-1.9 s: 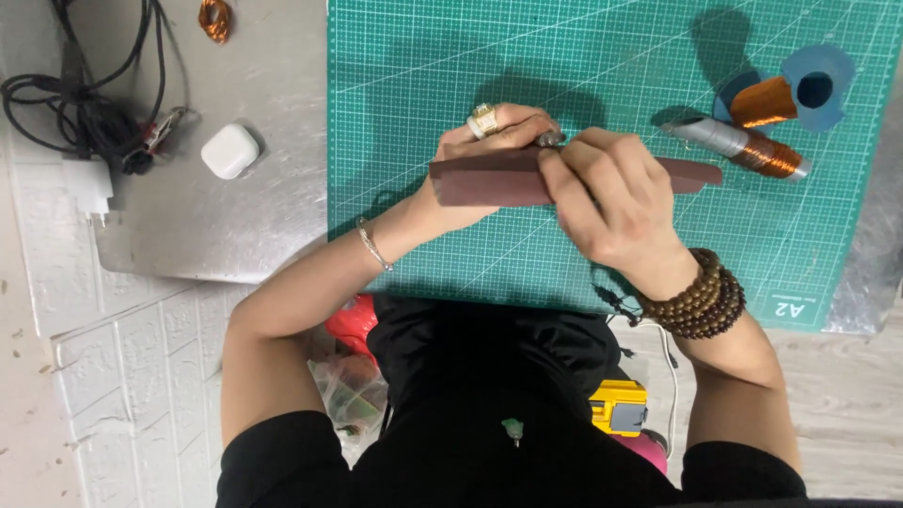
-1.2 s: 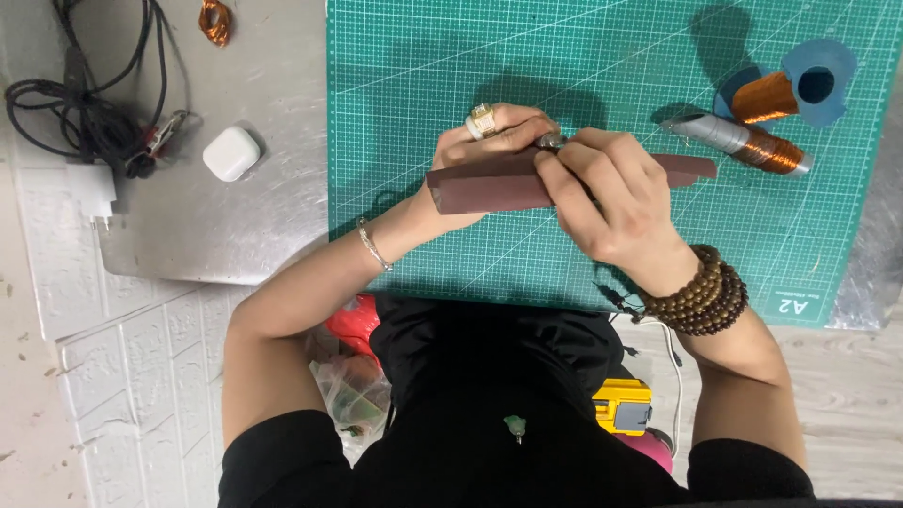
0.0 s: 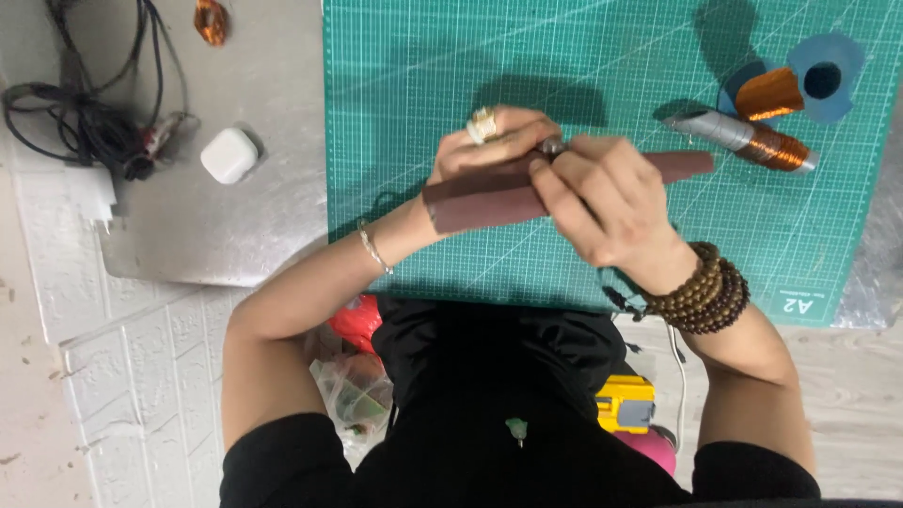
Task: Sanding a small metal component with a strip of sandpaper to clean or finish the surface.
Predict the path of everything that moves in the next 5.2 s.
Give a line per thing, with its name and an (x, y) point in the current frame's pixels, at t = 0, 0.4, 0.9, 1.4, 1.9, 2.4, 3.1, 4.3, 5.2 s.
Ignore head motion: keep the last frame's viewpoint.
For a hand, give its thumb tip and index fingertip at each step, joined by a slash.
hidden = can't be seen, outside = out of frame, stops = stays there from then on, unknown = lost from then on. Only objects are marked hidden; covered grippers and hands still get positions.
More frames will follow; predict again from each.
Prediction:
folded reddish-brown sandpaper strip: (540, 186) (547, 225) (561, 197) (564, 185) (545, 192) (554, 182) (552, 180) (562, 173) (577, 162)
small metal rod wound with copper wire: (546, 147) (538, 145) (534, 151) (535, 155) (541, 152) (538, 148) (537, 147) (536, 139) (530, 139)
left hand: (546, 181)/(551, 141) (535, 152)/(545, 132) (528, 153)/(540, 139) (530, 165)/(538, 142) (532, 169)/(543, 143) (535, 174)/(542, 135) (543, 170)/(540, 135) (540, 165)/(538, 127) (527, 146)/(534, 125)
right hand: (566, 176)/(537, 168) (545, 194)/(544, 204) (572, 188)/(562, 171) (565, 162)/(561, 161) (567, 172)/(542, 170) (575, 177)/(551, 158) (572, 175)/(553, 158) (586, 157)/(562, 153) (602, 139)/(586, 134)

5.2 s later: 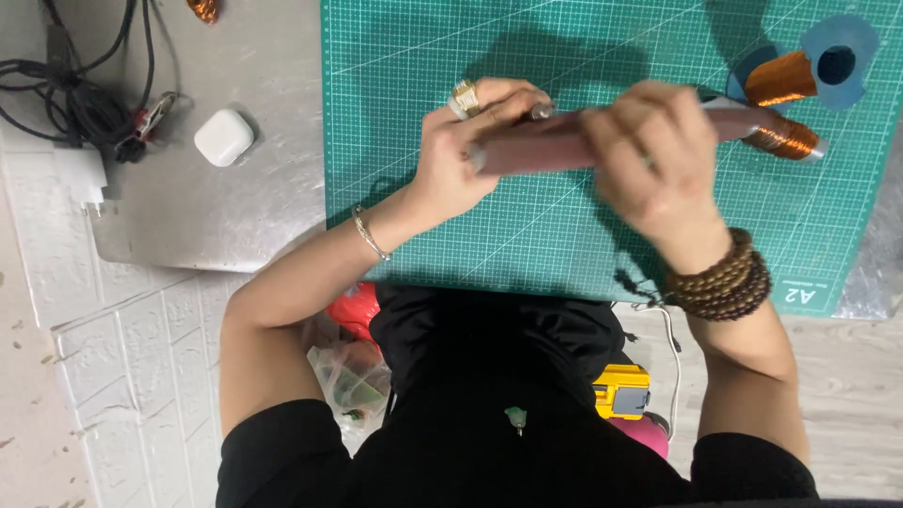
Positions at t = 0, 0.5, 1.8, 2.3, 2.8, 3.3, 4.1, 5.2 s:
folded reddish-brown sandpaper strip: (586, 138) (576, 183) (556, 165) (563, 159) (558, 154) (565, 152) (650, 122) (599, 148)
left hand: (533, 122)/(541, 99) (541, 132)/(543, 112) (543, 143)/(544, 123) (540, 142)/(534, 118) (541, 140)/(536, 120) (539, 141)/(529, 122) (550, 141)/(539, 119) (556, 163)/(535, 124)
right hand: (613, 114)/(596, 109) (574, 185)/(572, 156) (576, 140)/(557, 137) (588, 130)/(567, 145) (594, 137)/(564, 146) (594, 132)/(571, 137) (602, 136)/(614, 144) (587, 132)/(570, 133)

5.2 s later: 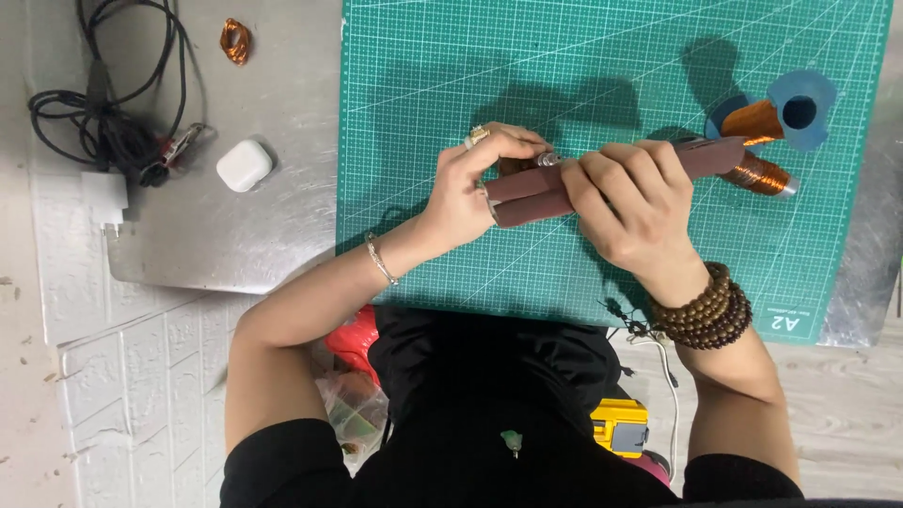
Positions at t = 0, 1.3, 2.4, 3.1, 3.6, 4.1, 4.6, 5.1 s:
left hand: (554, 194)/(536, 160) (552, 189)/(529, 156) (539, 170)/(531, 142) (552, 200)/(554, 147) (546, 184)/(547, 149) (544, 175)/(540, 143) (543, 182)/(541, 145) (548, 195)/(538, 159)
right hand: (582, 166)/(567, 168) (585, 152)/(573, 161) (568, 176)/(567, 177) (572, 164)/(561, 174) (575, 160)/(565, 172) (568, 161)/(559, 175) (567, 161)/(557, 175) (566, 167)/(552, 180)

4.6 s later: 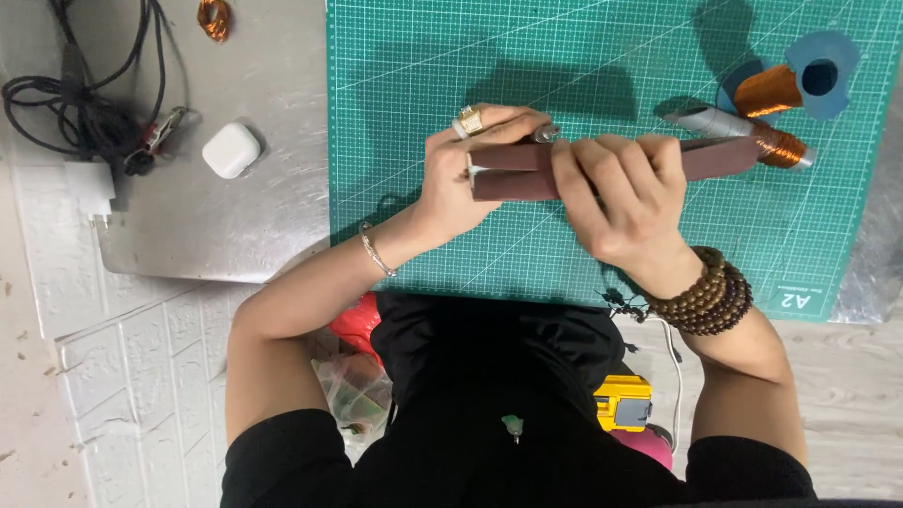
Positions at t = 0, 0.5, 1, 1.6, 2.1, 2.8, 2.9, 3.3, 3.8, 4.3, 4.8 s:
left hand: (545, 160)/(542, 120) (550, 174)/(539, 135) (549, 163)/(532, 138) (549, 159)/(531, 132) (550, 178)/(526, 139) (554, 177)/(541, 127) (553, 178)/(540, 129) (554, 179)/(546, 128) (550, 164)/(547, 125) (544, 158)/(544, 123) (543, 152)/(547, 122)
right hand: (571, 137)/(560, 153) (569, 143)/(554, 158) (573, 138)/(558, 150) (583, 131)/(562, 142) (582, 162)/(551, 155) (569, 153)/(546, 145) (576, 160)/(549, 148) (577, 168)/(553, 149) (561, 163)/(542, 153) (569, 150)/(558, 147) (559, 148)/(542, 147)

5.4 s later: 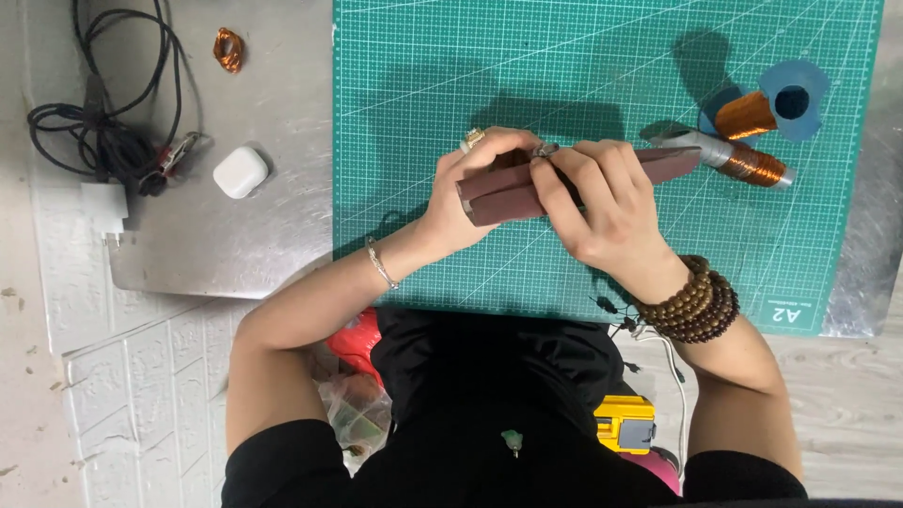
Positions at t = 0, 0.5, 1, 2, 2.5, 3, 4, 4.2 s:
left hand: (545, 187)/(535, 145) (541, 184)/(533, 147) (539, 182)/(534, 145) (542, 175)/(542, 145) (539, 179)/(536, 143) (538, 174)/(537, 145) (532, 168)/(528, 138) (531, 169)/(528, 139)
right hand: (555, 163)/(535, 165) (562, 168)/(540, 164) (567, 171)/(538, 162) (556, 163)/(531, 156) (566, 165)/(540, 159) (572, 172)/(564, 161) (568, 159)/(555, 154) (563, 159)/(549, 154)

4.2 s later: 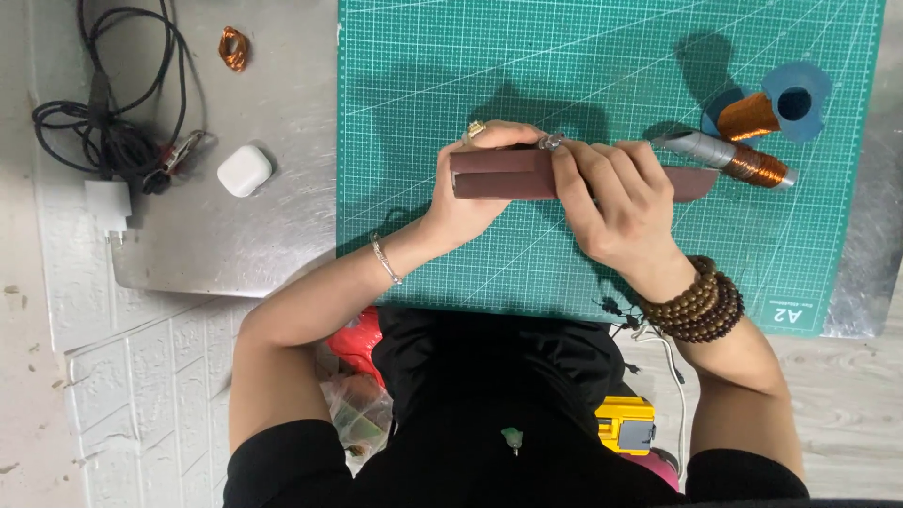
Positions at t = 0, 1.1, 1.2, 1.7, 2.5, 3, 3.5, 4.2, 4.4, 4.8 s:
folded reddish-brown sandpaper strip: (559, 175) (569, 177) (568, 195) (543, 209) (547, 190) (549, 187) (549, 187) (546, 186) (553, 186) (555, 181)
small metal rod wound with copper wire: (542, 143) (535, 148) (523, 157) (516, 160) (537, 158) (537, 155) (539, 156) (540, 154) (543, 154) (537, 150)
left hand: (536, 169)/(533, 139) (536, 171)/(534, 142) (535, 176)/(529, 143) (533, 169)/(531, 150) (533, 187)/(540, 153) (532, 162)/(539, 146) (527, 147)/(539, 149) (529, 149)/(542, 145) (529, 149)/(541, 142) (524, 155)/(534, 144)
right hand: (569, 158)/(554, 153) (571, 155)/(563, 156) (569, 166)/(562, 171) (557, 185)/(546, 174) (569, 173)/(552, 162) (577, 175)/(555, 163) (580, 176)/(556, 163) (568, 179)/(554, 162) (575, 174)/(560, 157) (576, 170)/(563, 158)

